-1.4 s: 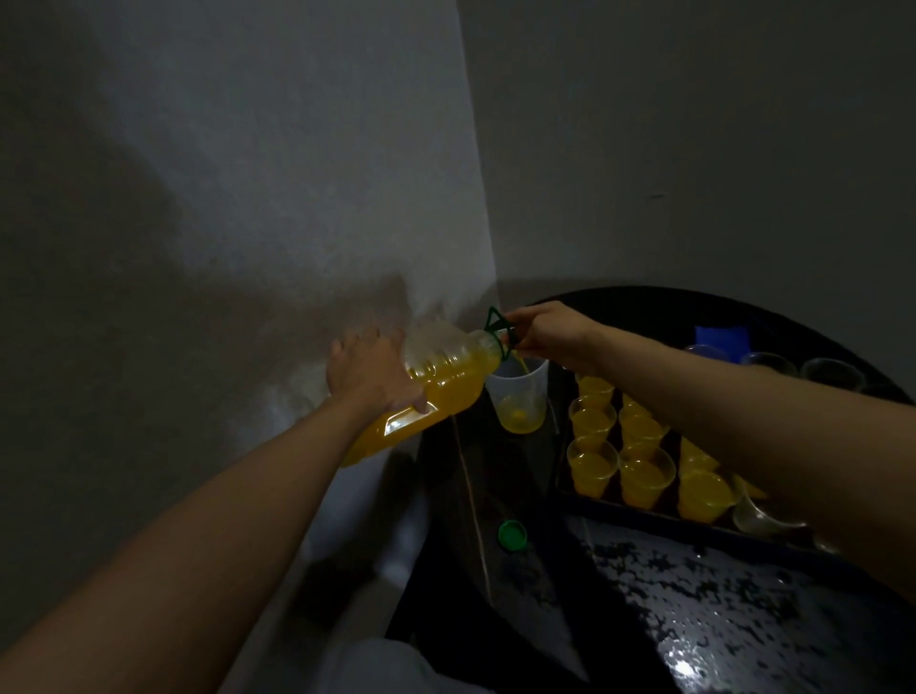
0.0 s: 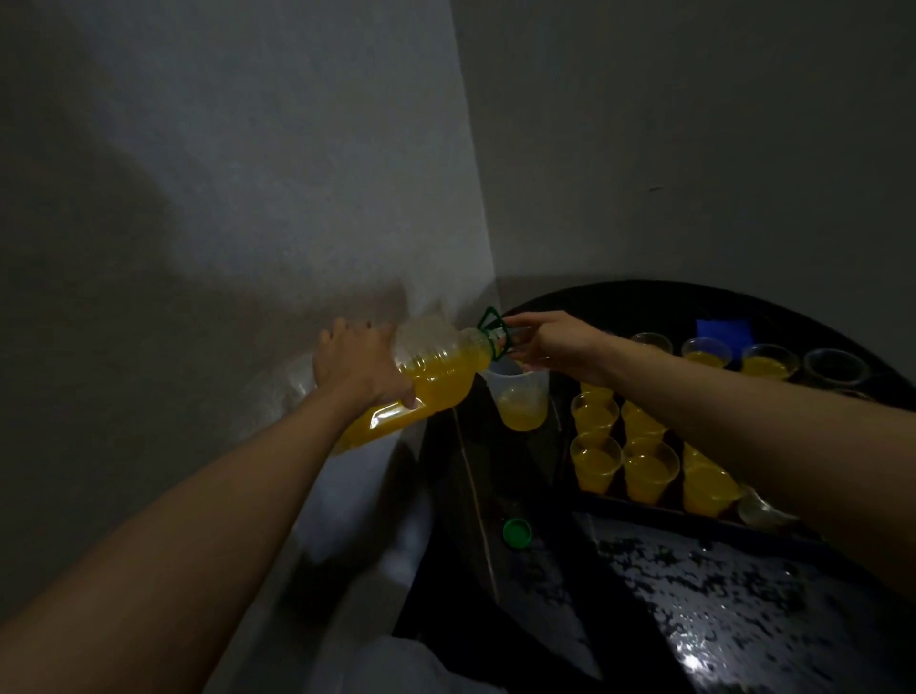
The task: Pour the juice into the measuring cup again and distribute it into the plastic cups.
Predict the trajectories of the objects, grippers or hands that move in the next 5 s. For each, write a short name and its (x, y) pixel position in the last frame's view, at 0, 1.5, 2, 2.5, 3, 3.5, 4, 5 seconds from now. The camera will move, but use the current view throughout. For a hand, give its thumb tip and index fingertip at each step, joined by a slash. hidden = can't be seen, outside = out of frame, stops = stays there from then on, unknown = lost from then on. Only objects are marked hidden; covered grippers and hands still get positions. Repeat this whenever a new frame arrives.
large clear plastic juice bottle with green handle: (398, 379) (398, 369) (396, 364) (396, 354) (395, 345) (396, 335) (393, 321) (388, 307)
left hand: (422, 403)/(393, 329) (417, 400)/(400, 320) (414, 394)/(400, 317) (411, 380)/(401, 306) (411, 366)/(402, 292) (415, 356)/(404, 284) (406, 346)/(405, 276) (401, 329)/(415, 262)

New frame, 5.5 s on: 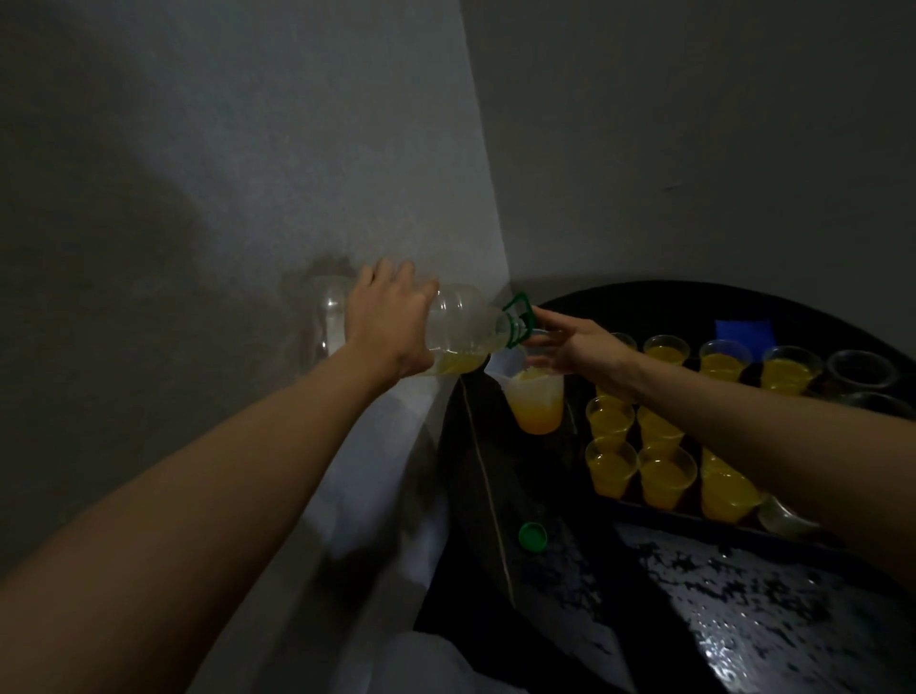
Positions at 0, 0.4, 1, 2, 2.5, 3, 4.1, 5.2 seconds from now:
large clear plastic juice bottle with green handle: (412, 326) (432, 360) (480, 386) (484, 428) (483, 436) stops
green bottle cap: (532, 537) (532, 537) (532, 537) (532, 537) (524, 530) (543, 439) (453, 364) (452, 365)
left hand: (430, 348)/(429, 279) (454, 384)/(419, 310) (500, 419)/(437, 367) (509, 455)/(449, 446) (509, 465)/(443, 454) (519, 478)/(445, 455) (489, 422)/(443, 393) (491, 422)/(439, 395)
right hand: (556, 367)/(532, 312) (566, 345)/(536, 291) (543, 346)/(521, 285) (516, 423)/(479, 370) (509, 556)/(518, 507) (520, 450)/(539, 433) (454, 377)/(434, 352) (431, 375)/(455, 355)

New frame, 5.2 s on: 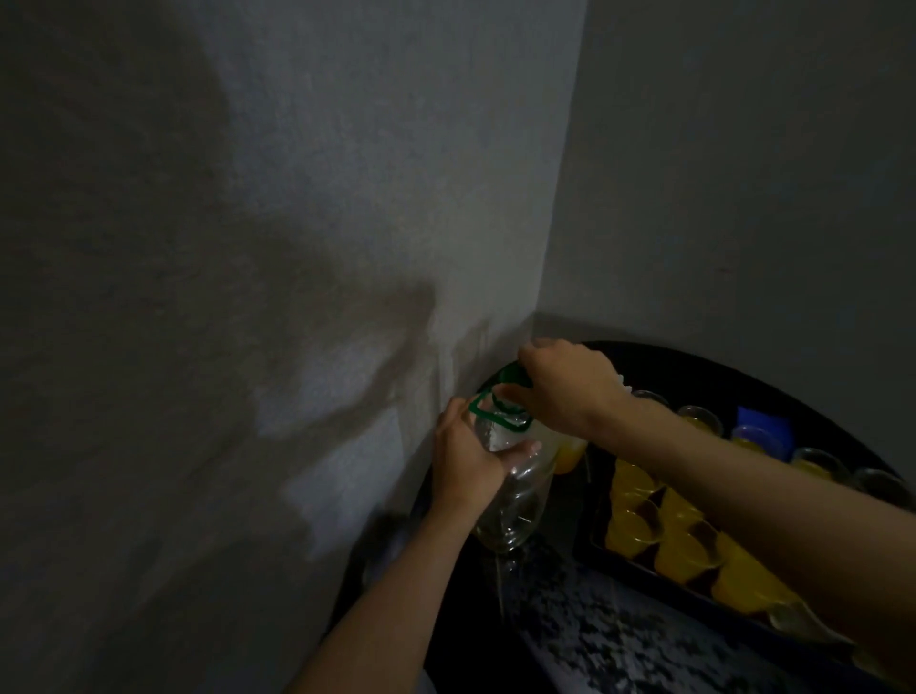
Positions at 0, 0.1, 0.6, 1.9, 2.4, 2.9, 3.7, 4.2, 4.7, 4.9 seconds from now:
large clear plastic juice bottle with green handle: (510, 467) (510, 467) (504, 466) (487, 461) stops
clear plastic measuring cup: (570, 448) (570, 448) (570, 448) (565, 406) (556, 403) (576, 374) outside outside outside outside
left hand: (541, 449)/(491, 406) (541, 447)/(490, 405) (538, 453)/(457, 396) (620, 448)/(536, 420) (594, 434)/(521, 404) (611, 409)/(533, 378) outside/(838, 368) outside outside outside
right hand: (495, 384)/(521, 370) (490, 380)/(520, 372) (501, 380)/(534, 372) (594, 371)/(596, 365) (586, 378)/(581, 381) (607, 349)/(602, 351) outside outside outside outside

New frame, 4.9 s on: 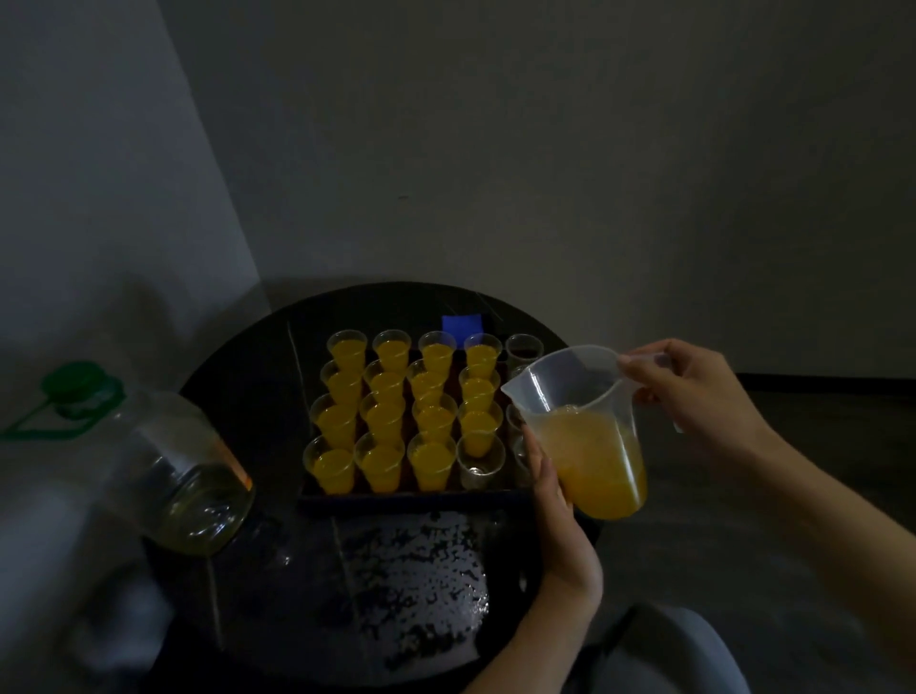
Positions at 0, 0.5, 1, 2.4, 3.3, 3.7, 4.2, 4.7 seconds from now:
clear plastic measuring cup: (582, 431) (570, 470) (568, 480) (576, 496) (574, 491) (574, 490) stops
left hand: (564, 455)/(527, 413) (526, 487)/(514, 457) (516, 488)/(519, 465) (527, 516)/(527, 482) (526, 512)/(527, 475) (526, 512)/(529, 475) (528, 509)/(528, 474) (526, 502)/(526, 468)
right hand: (625, 355)/(622, 359) (599, 394)/(604, 393) (575, 405)/(591, 397) (551, 410)/(581, 398) (544, 403)/(579, 389) stops

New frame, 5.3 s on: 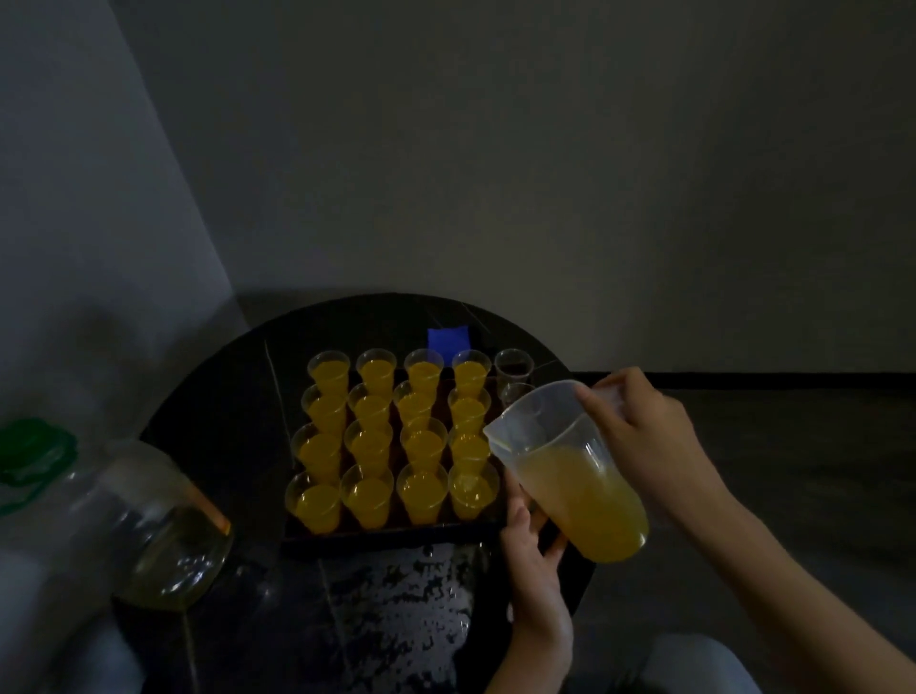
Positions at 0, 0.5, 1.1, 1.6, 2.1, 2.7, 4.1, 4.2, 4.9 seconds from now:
clear plastic measuring cup: (568, 469) (604, 383) (598, 355) (596, 350) (593, 346) (597, 348) (591, 333) stops
left hand: (526, 497)/(517, 460) (571, 398)/(553, 381) (560, 366)/(560, 352) (553, 358)/(560, 344) (547, 354)/(557, 339) (548, 355)/(556, 345) (536, 342)/(554, 331) stops
right hand: (581, 391)/(590, 392) (617, 302)/(625, 321) (607, 284)/(619, 301) (597, 279)/(608, 296) (585, 270)/(599, 287) (580, 269)/(597, 290) (570, 255)/(595, 278) stops

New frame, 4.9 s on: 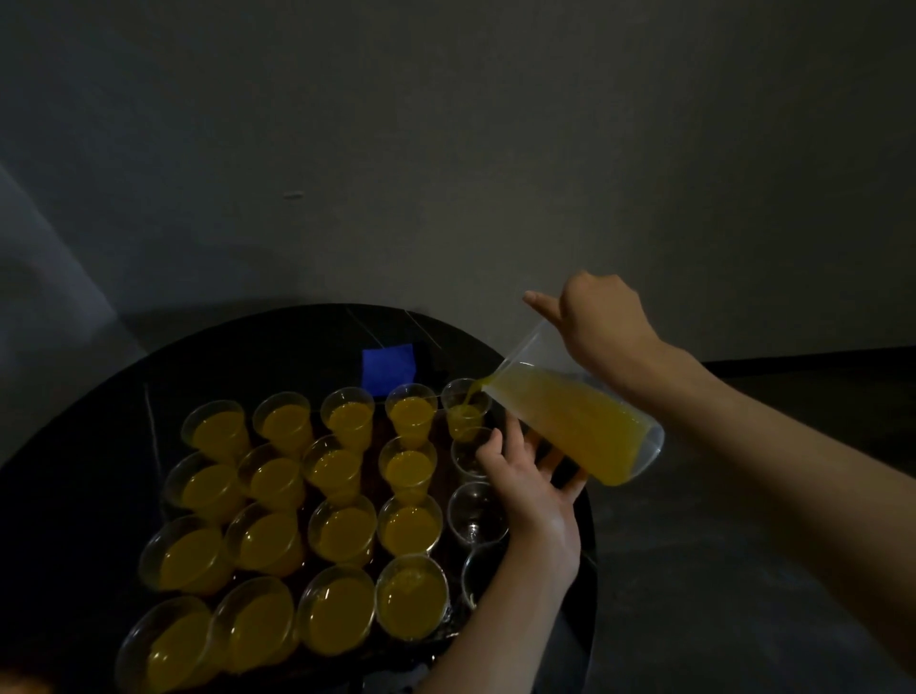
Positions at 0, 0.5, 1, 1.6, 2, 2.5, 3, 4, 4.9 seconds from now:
clear plastic measuring cup: (571, 406) (572, 408) (574, 411) (569, 406) (592, 436) (608, 467) (609, 487) (610, 495) (611, 502)
left hand: (490, 426)/(518, 397) (490, 424)/(518, 397) (491, 425)/(522, 397) (491, 433)/(511, 396) (505, 463)/(525, 423) (517, 496)/(538, 453) (516, 514)/(540, 473) (516, 520)/(536, 482) (518, 527)/(543, 488)
right hand: (527, 294)/(569, 327) (528, 295)/(571, 331) (532, 295)/(578, 329) (554, 279)/(584, 306) (604, 304)/(610, 331) (605, 326)/(623, 361) (586, 346)/(615, 379) (553, 355)/(594, 374) (550, 362)/(596, 386)

